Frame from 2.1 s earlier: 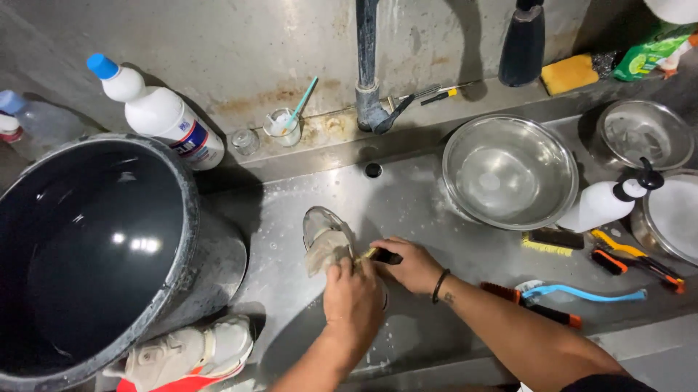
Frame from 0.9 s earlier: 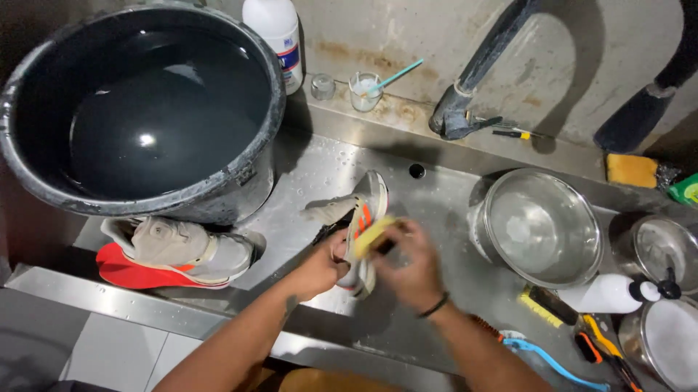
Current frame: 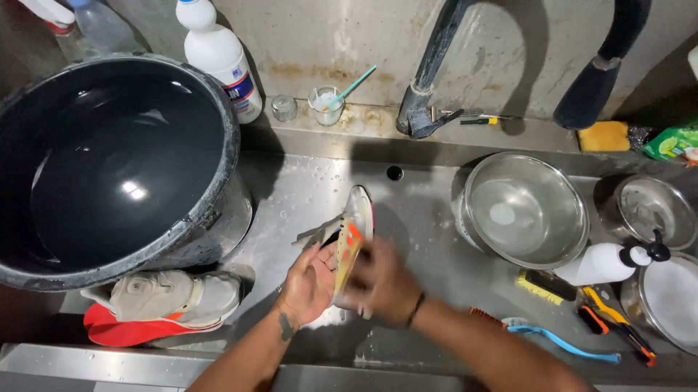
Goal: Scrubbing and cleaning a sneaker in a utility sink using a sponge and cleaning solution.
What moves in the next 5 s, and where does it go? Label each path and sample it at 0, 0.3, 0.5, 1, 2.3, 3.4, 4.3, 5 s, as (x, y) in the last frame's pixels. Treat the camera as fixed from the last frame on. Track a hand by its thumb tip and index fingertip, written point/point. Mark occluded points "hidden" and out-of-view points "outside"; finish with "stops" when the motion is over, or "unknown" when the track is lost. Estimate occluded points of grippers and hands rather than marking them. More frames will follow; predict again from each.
grey sneaker with orange stripes: (352, 236) (363, 248) (360, 236) (368, 256) (364, 221) (365, 216) (365, 204) (369, 223)
wooden scrub brush with yellow bristles: (351, 272) (371, 239) (349, 286) (499, 193) (402, 181) (369, 265) (367, 241) (448, 199)
left hand: (320, 245)/(351, 238) (324, 238)/(360, 241) (320, 236)/(357, 244) (338, 236)/(364, 249) (335, 209)/(369, 218) (336, 208)/(379, 220) (340, 202)/(381, 215) (336, 206)/(374, 216)
right hand: (347, 277)/(348, 252) (355, 254)/(367, 233) (339, 293)/(344, 254) (477, 214)/(496, 199) (399, 198)/(402, 182) (359, 274)/(359, 259) (362, 264)/(362, 226) (426, 219)/(439, 201)

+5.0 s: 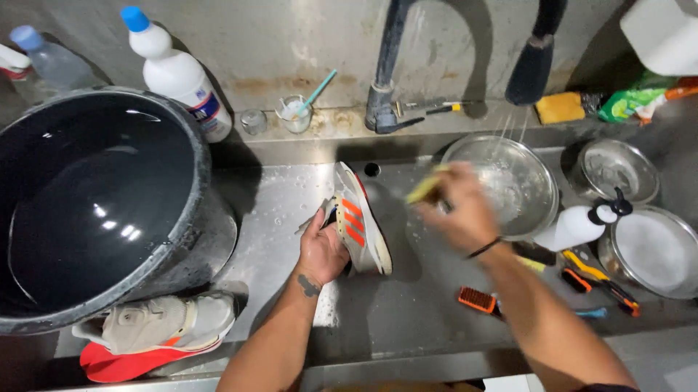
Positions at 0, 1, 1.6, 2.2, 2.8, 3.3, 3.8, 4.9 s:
grey sneaker with orange stripes: (358, 221) (357, 222) (347, 210) (352, 218) (348, 215) (336, 232) (330, 280) (324, 260)
wooden scrub brush with yellow bristles: (430, 187) (361, 209) (358, 228) (445, 185) (350, 257) (429, 200) (353, 235) (349, 237)
left hand: (323, 209)/(362, 214) (328, 209)/(366, 217) (332, 211)/(365, 216) (323, 214)/(358, 212) (324, 208)/(362, 217) (340, 239)/(339, 233) (331, 283)/(328, 270) (323, 307)/(326, 294)
right hand: (411, 210)/(421, 191) (355, 250)/(351, 216) (348, 275)/(341, 238) (426, 211)/(437, 190) (350, 283)/(346, 255) (417, 222)/(426, 202) (358, 244)/(363, 218) (350, 245)/(350, 222)

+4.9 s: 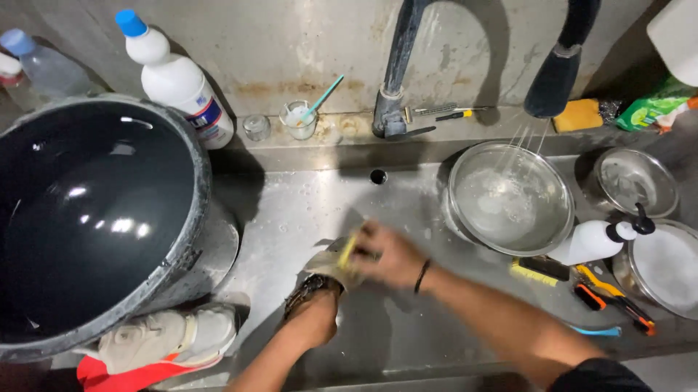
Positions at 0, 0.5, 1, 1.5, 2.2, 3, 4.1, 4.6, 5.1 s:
grey sneaker with orange stripes: (327, 272) (336, 280) (327, 288) (333, 292) (340, 261) (338, 244) (328, 266) stops
wooden scrub brush with yellow bristles: (354, 250) (403, 220) (386, 239) (396, 215) (389, 285) (361, 299) (372, 214) (467, 179) (348, 262)
left hand: (326, 322)/(330, 308) (332, 319)/(332, 304) (331, 324)/(346, 306) (326, 331)/(334, 317) (310, 264)/(314, 237) (341, 279)/(314, 262) (311, 270)/(321, 284) (301, 270)/(309, 278) (323, 277)/(321, 275)
right hand: (356, 260)/(355, 234) (391, 230)/(396, 208) (390, 251)/(387, 240) (370, 229)/(377, 218) (386, 281)/(386, 259) (358, 307)/(358, 282) (358, 233)/(367, 211) (449, 199)/(460, 184) (348, 273)/(349, 259)

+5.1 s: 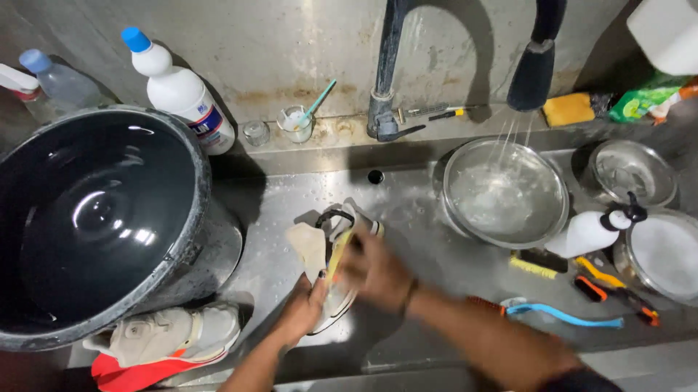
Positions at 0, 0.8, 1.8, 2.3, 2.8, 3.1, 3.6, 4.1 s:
grey sneaker with orange stripes: (327, 259) (340, 265) (342, 244) (337, 247) (340, 248) (342, 243) (347, 254) (346, 265)
wooden scrub brush with yellow bristles: (342, 255) (498, 213) (426, 192) (360, 251) (370, 222) (365, 260) (468, 190) (383, 205)
left hand: (320, 271)/(320, 270) (328, 290)/(300, 258) (347, 272)/(356, 261) (349, 271)/(352, 265) (349, 272)/(348, 276) (348, 272)/(346, 276) (343, 263)/(335, 277) (343, 270)/(340, 277)
right hand: (343, 265)/(344, 252) (483, 216)/(495, 200) (423, 219)/(432, 181) (363, 279)/(353, 234) (368, 265)/(366, 218) (371, 288)/(373, 237) (450, 215)/(466, 186) (367, 248)/(368, 218)

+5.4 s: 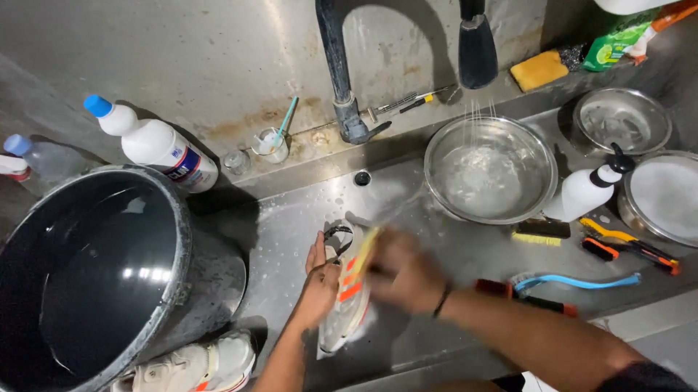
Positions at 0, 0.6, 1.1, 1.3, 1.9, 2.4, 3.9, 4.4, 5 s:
grey sneaker with orange stripes: (347, 292) (352, 297) (361, 286) (362, 281) (351, 288) (329, 269) (342, 230) (332, 233) (354, 248)
wooden scrub brush with yellow bristles: (365, 255) (348, 285) (436, 170) (474, 181) (360, 252) (440, 272) (490, 266) stops
white pump bottle with black top: (581, 193) (581, 193) (581, 193) (581, 193) (581, 193) (581, 193) (422, 295) (415, 292) (413, 288)
left hand: (335, 266)/(327, 242) (336, 272)/(310, 247) (352, 268)/(342, 283) (374, 261)/(362, 244) (356, 301)/(363, 284) (344, 290)/(334, 297) (337, 236)/(330, 226) (352, 252)/(349, 266) (354, 294)/(372, 271)
right hand: (370, 280)/(371, 257) (341, 284)/(341, 279) (422, 188)/(431, 172) (456, 190)/(473, 169) (361, 269)/(356, 243) (446, 282)/(429, 264) (403, 268)/(399, 228) (386, 267)/(371, 226) (373, 253)/(357, 220)

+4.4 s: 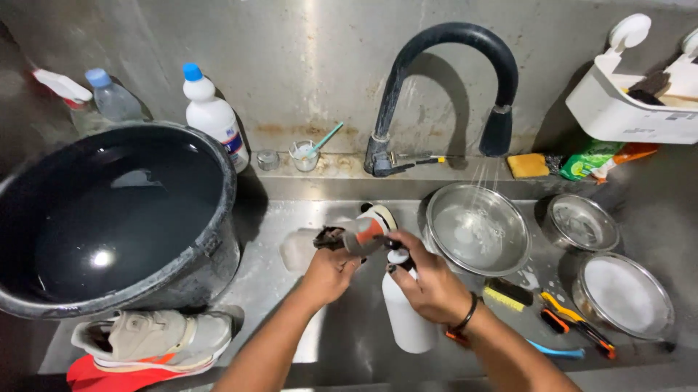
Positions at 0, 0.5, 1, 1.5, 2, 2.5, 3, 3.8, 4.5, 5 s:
grey sneaker with orange stripes: (344, 237) (347, 264) (334, 265) (330, 279) (331, 270) (341, 256) (327, 283) (355, 279) (342, 271) (326, 260)
white pump bottle with black top: (407, 305) (404, 304) (405, 320) (400, 307) (379, 285) (385, 287) (403, 311) (572, 269) (555, 267) (555, 267)
left hand: (357, 259)/(350, 271) (335, 309)/(359, 289) (316, 313)/(313, 318) (311, 291)/(306, 293) (347, 242)/(349, 237) (335, 272)/(316, 268) (344, 314)/(349, 299) (337, 296)/(340, 300) (344, 286)/(351, 266) (335, 268)/(343, 246)
right hand: (394, 271)/(390, 234) (385, 257)/(376, 228) (378, 279)/(368, 251) (389, 269)/(385, 239) (371, 253)/(370, 228) (380, 252)/(383, 227) (383, 266)/(375, 243) (596, 264)/(633, 251) (515, 289)/(532, 301) (507, 299)/(516, 284)

